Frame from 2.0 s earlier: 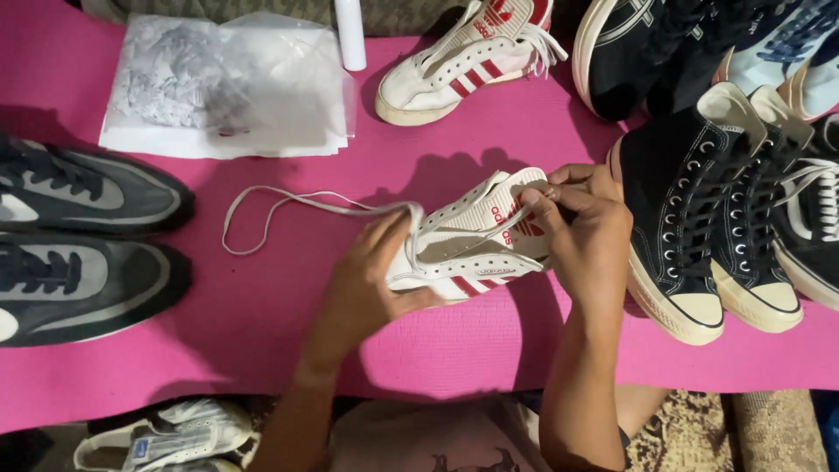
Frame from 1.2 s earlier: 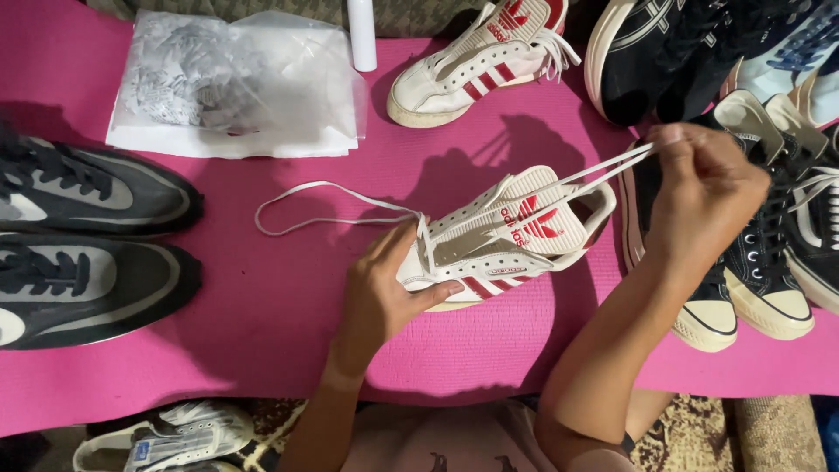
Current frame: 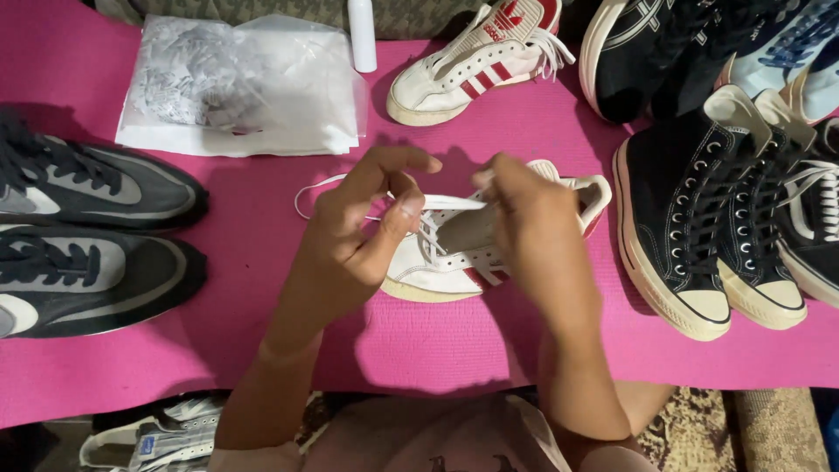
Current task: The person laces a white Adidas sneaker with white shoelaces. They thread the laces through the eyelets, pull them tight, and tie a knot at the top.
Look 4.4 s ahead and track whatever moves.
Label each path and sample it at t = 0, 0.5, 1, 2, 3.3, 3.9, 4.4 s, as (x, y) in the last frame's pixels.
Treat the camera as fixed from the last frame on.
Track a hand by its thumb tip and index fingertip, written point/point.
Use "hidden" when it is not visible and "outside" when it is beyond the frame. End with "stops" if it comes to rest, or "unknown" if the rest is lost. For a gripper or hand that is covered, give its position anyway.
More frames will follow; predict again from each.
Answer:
white shoelace: (446, 203) (417, 208) (423, 223) (571, 167) (380, 234) (605, 171) (479, 192)
left hand: (415, 199)/(434, 175) (406, 202)/(405, 161) (447, 287)/(394, 227) (435, 235)/(439, 209) (249, 222)/(235, 215) (400, 241)/(427, 194) (448, 234)/(453, 241)
right hand: (489, 188)/(504, 213) (430, 196)/(434, 226) (438, 202)/(447, 228) (608, 111)/(595, 152) (614, 111)/(600, 156) (633, 120)/(609, 127) (505, 137)/(497, 172)

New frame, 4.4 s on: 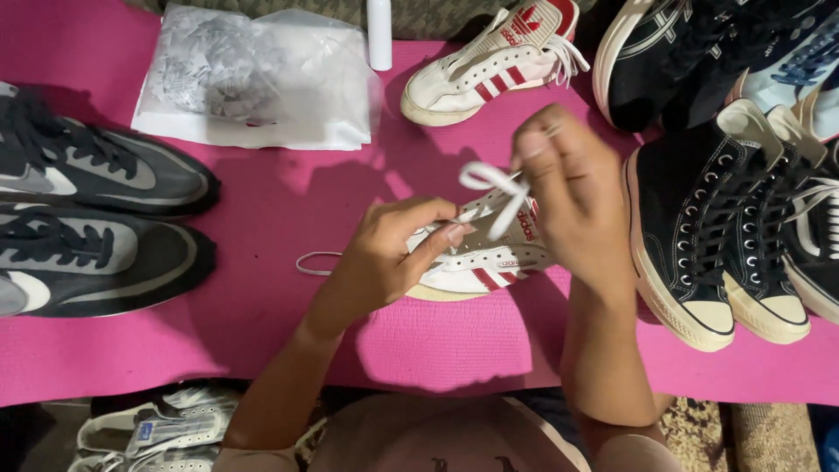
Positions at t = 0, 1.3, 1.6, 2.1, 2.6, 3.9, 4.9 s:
white Adidas sneaker with red stripes: (492, 252) (478, 249) (493, 241) (498, 237) (497, 236) (497, 238) (518, 191)
white shoelace: (496, 190) (465, 232) (549, 197) (643, 176) (655, 170) (613, 151) (536, 144)
left hand: (462, 230)/(466, 238) (447, 286)/(433, 220) (450, 290)/(434, 223) (448, 287)/(434, 222) (450, 280)/(433, 209) (458, 306)/(424, 232) (524, 278)/(483, 214)
right hand: (525, 136)/(514, 171) (468, 200)/(479, 210) (573, 146)/(574, 175) (727, 92)/(715, 141) (768, 98)/(729, 122) (745, 34)/(708, 65) outside/(698, 26)

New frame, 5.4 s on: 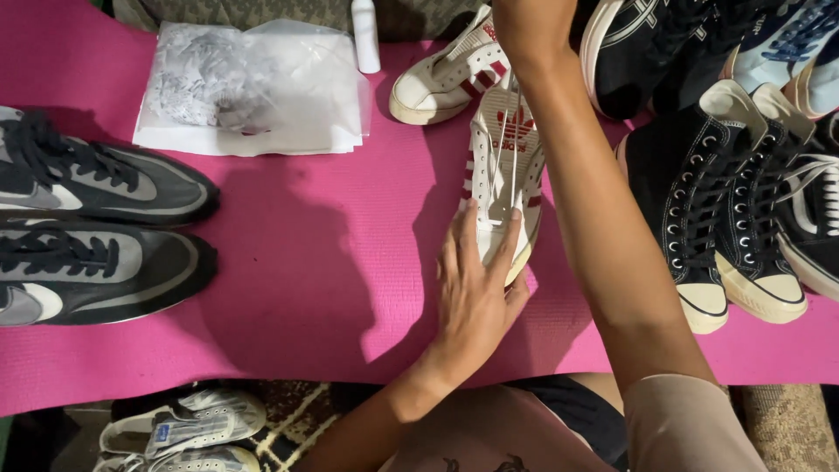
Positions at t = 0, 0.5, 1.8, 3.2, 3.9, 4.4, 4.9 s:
white shoelace: (509, 144) hidden (348, 230) (359, 209) (483, 228) (499, 227) (501, 225)
left hand: (518, 271)/(519, 213) (520, 273)/(504, 209) (274, 249)/(217, 221) (470, 238)/(463, 250) (473, 222)/(469, 232) (465, 217)/(462, 228) (453, 212)/(450, 226)

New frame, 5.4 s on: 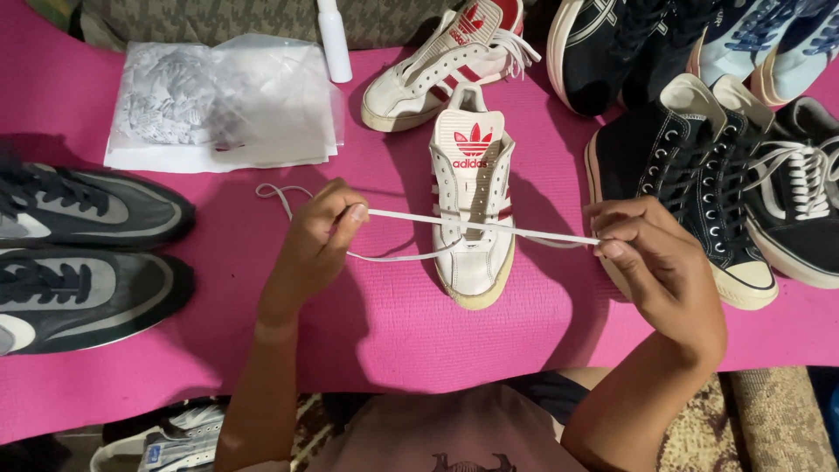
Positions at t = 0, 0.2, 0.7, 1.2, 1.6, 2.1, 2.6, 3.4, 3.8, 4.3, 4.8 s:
white shoelace: (472, 227) (474, 229) (478, 240) (473, 251) (478, 266) (467, 279) (460, 283) (451, 282) (450, 275) (456, 276) (468, 279)
left hand: (362, 209)/(365, 226) (366, 222)/(369, 223) (340, 221)/(364, 204) (338, 220)/(341, 207) (352, 222)/(356, 204) (434, 236)/(435, 228) (443, 240)/(441, 234) (450, 237)/(447, 240) (454, 236)/(452, 225) (457, 230)/(462, 214) (447, 236)/(451, 229)
right hand: (607, 243)/(592, 252) (624, 241)/(610, 250) (641, 258)/(629, 264) (639, 291)/(627, 293) (618, 335)/(598, 305) (501, 254)/(495, 235) (470, 234)/(460, 228) (465, 236)/(455, 231) (464, 240)/(461, 234) (469, 241)/(469, 239) (490, 210)/(488, 208)

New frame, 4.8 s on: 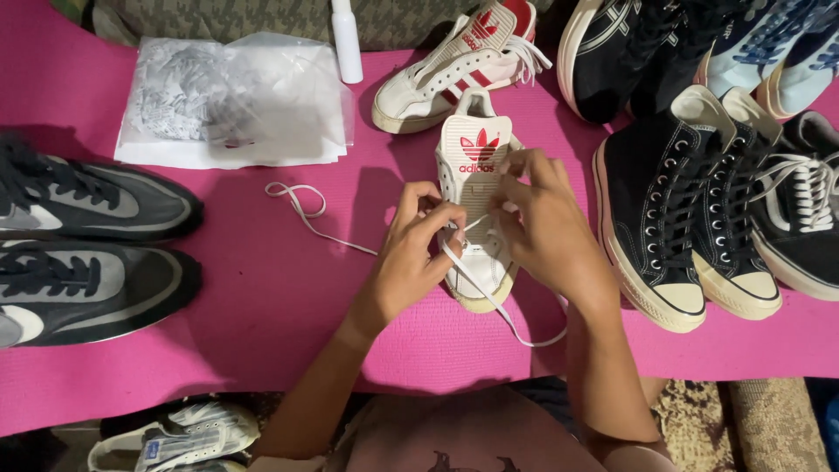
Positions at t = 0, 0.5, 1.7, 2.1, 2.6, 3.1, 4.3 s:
white Adidas sneaker with red stripes: (476, 197) (478, 199) (482, 198) (484, 195) (485, 199) (486, 199) (460, 213)
white shoelace: (475, 281) (517, 223) (421, 231) (466, 237) (477, 233) (530, 222) (466, 243)
left hand: (456, 237)/(461, 231) (455, 238)/(455, 225) (358, 184)/(366, 188) (462, 239)/(477, 223) (455, 237)/(467, 226) (461, 240)/(471, 227) (434, 257)/(449, 245)
right hand: (499, 213)/(498, 210) (719, 194)/(717, 180) (510, 229)/(491, 213) (494, 232)/(489, 223) (521, 223)/(514, 224) (672, 202)/(660, 197) (490, 246)/(490, 239)

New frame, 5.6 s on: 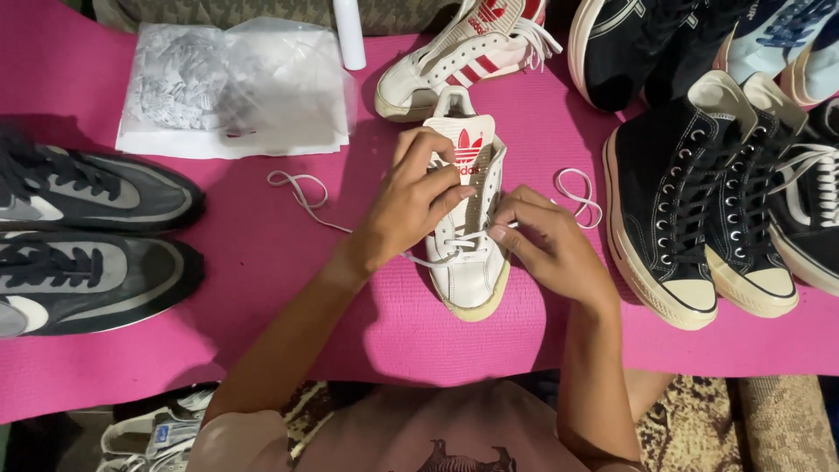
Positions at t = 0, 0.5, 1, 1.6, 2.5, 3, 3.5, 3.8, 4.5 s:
white shoelace: (465, 240) (475, 233) (486, 202) (366, 212) (518, 239) (467, 223) (450, 244) (443, 257) (455, 244)
left hand: (476, 188)/(452, 188) (467, 192)/(459, 183) (456, 198)/(466, 128) (249, 87)/(268, 96) (462, 250)/(461, 275) (364, 274)/(381, 276) (402, 262)/(402, 281) (430, 278)/(427, 283) (374, 291)/(385, 299)
right hand: (489, 230)/(493, 238) (515, 219)/(513, 222) (503, 218)/(500, 191) (460, 272)/(439, 260) (580, 201)/(605, 194) (609, 147)/(622, 142) (608, 234)/(583, 183) (451, 282)/(456, 220) (572, 163)/(559, 155)

